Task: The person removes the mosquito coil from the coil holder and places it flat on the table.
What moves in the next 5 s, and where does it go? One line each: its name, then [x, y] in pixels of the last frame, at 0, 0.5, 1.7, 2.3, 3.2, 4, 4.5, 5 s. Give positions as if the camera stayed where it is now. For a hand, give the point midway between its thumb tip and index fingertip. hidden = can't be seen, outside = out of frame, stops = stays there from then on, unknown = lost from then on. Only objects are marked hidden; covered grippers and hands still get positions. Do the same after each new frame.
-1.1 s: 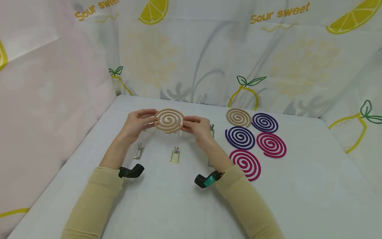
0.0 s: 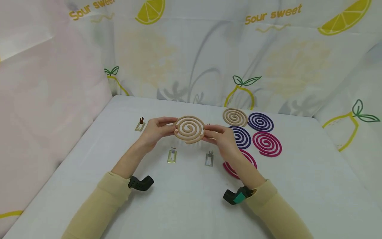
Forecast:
tan spiral mosquito coil: [190, 129] [201, 135] [237, 142] [253, 150] [267, 157] [273, 167] [275, 170] [274, 171]
left hand: [173, 123] [184, 129] [220, 136] [238, 142] [250, 150] [255, 159] stops
right hand: [201, 129] [214, 134] [249, 142] [265, 146] [278, 154] [285, 161] stops

